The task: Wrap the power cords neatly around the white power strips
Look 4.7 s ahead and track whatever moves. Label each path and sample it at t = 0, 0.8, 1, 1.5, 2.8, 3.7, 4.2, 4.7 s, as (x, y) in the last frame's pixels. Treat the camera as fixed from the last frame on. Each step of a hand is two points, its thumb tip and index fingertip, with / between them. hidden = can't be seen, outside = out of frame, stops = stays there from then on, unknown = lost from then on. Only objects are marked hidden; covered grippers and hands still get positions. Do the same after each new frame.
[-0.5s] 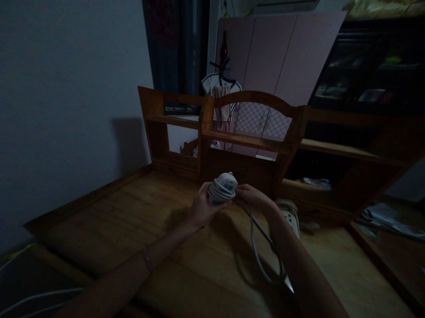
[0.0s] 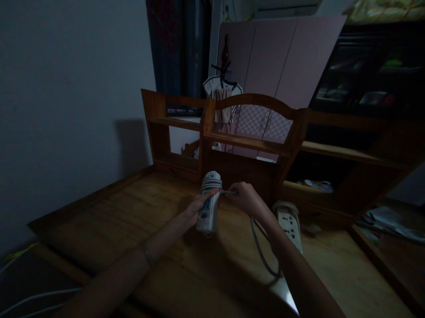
white power strip with blue sockets and cord: (209, 203) (210, 200) (210, 201) (220, 206) (226, 201) (206, 190) (228, 202) (234, 215)
left hand: (217, 190)/(217, 197) (217, 191)/(218, 194) (219, 194)/(218, 197) (232, 207)/(228, 207) (232, 208)/(228, 208) (215, 191)/(209, 193) unknown
right hand: (228, 194)/(227, 196) (233, 186)/(231, 188) (230, 188)/(234, 188) (227, 190)/(238, 194) (229, 193)/(240, 185) (250, 187)/(251, 191) (240, 194)/(239, 201) (227, 196)/(224, 200)

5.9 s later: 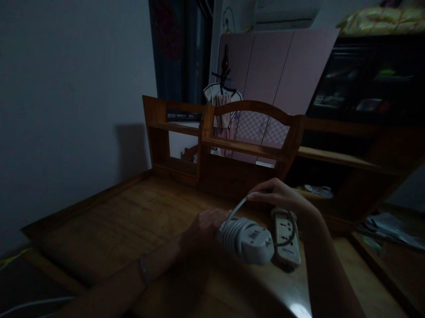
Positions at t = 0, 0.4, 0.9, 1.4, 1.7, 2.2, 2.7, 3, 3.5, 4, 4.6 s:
white power strip with blue sockets and cord: (231, 234) (218, 194) (216, 202) (221, 206) (219, 207) (217, 203) (210, 195) (211, 194) (210, 194) (222, 213) (242, 233)
left hand: (226, 234)/(231, 215) (226, 208)/(218, 196) (222, 205)/(222, 208) (228, 210)/(224, 204) (227, 212)/(222, 204) (224, 206)/(221, 204) (218, 199)/(212, 191) (219, 199)/(210, 187) (216, 198)/(207, 185) unknown
right hand: (251, 199)/(248, 199) (242, 193)/(243, 199) (237, 198)/(245, 201) (225, 203)/(242, 202) (219, 202)/(235, 205) (228, 199)/(238, 202) (240, 195)/(242, 198) (241, 199)/(241, 203) (241, 211)/(237, 216) (222, 208)/(225, 219) (237, 209)/(246, 208)

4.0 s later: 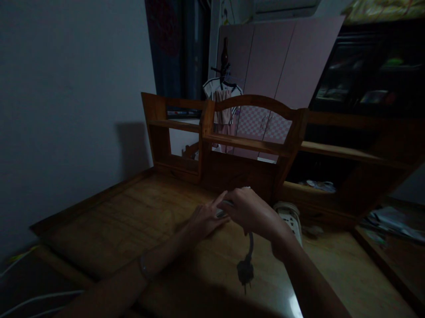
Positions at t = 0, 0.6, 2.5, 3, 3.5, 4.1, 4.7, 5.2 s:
white power strip with blue sockets and cord: (224, 208) (244, 228) (218, 199) (231, 209) (220, 201) (217, 200) (217, 196) (222, 200)
right hand: (224, 204)/(227, 215) (239, 205)/(248, 204) (226, 206)/(220, 206) (221, 206)/(224, 209) (233, 183)/(238, 189) (231, 199)/(235, 199) (232, 196)/(235, 198) (226, 201)/(235, 173)

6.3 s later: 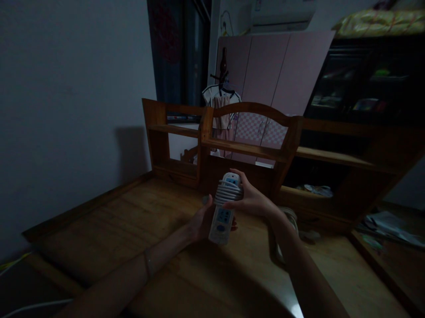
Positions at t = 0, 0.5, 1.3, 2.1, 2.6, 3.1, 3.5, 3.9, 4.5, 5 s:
white power strip with blue sockets and cord: (225, 208) (221, 210) (213, 202) (218, 200) (220, 202) (216, 205) (209, 202) (217, 194) (224, 198) (226, 206)
left hand: (211, 196)/(231, 209) (211, 201)/(230, 213) (211, 201)/(225, 210) (224, 216)/(217, 198) (231, 219)/(222, 202) (226, 210)/(218, 200) unknown
right hand: (227, 207)/(231, 170) (227, 214)/(227, 170) (223, 203)/(232, 163) (218, 201)/(220, 190) (222, 210)/(218, 192) (216, 199)/(223, 180) (205, 215)/(224, 182) (213, 195)/(226, 172) (218, 189)/(228, 172) (222, 191)/(222, 192)

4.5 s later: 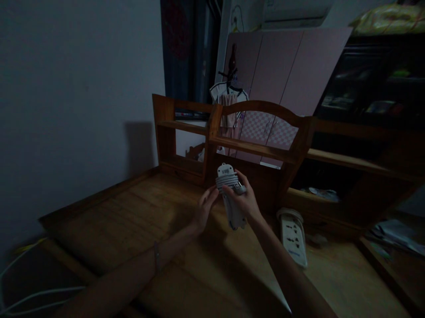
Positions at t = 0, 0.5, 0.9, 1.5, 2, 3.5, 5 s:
white power strip with blue sockets and cord: (231, 196) (233, 205) (233, 205) (233, 205) (234, 205) stops
left hand: (218, 192)/(221, 185) (226, 201)/(227, 197) (226, 201)/(227, 197) (226, 201)/(228, 195) (228, 203)/(228, 196) (230, 206)/(231, 200) (230, 206)/(231, 201)
right hand: (227, 187)/(236, 171) (230, 190)/(229, 191) (228, 194)/(228, 194) (226, 190)/(226, 193) (227, 190)/(227, 195) (227, 190)/(227, 188) (228, 191)/(227, 186)

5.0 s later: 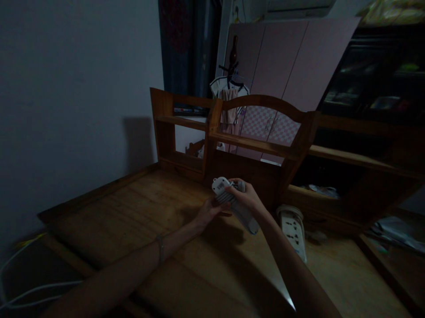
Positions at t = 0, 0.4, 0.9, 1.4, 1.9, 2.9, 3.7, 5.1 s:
white power strip with blue sockets and cord: (235, 204) (235, 204) (235, 206) (230, 201) (231, 203) (232, 202) (230, 197) (229, 198)
left hand: (230, 203)/(230, 197) (229, 203)/(231, 195) (225, 198)/(229, 195) (220, 194)/(223, 197) stops
right hand: (227, 188)/(227, 183) (226, 188)/(227, 183) (229, 195)/(230, 194) (236, 197)/(238, 198) (236, 185)/(242, 187) (239, 188)/(233, 180) (225, 209)/(232, 182) (224, 203)/(230, 191)

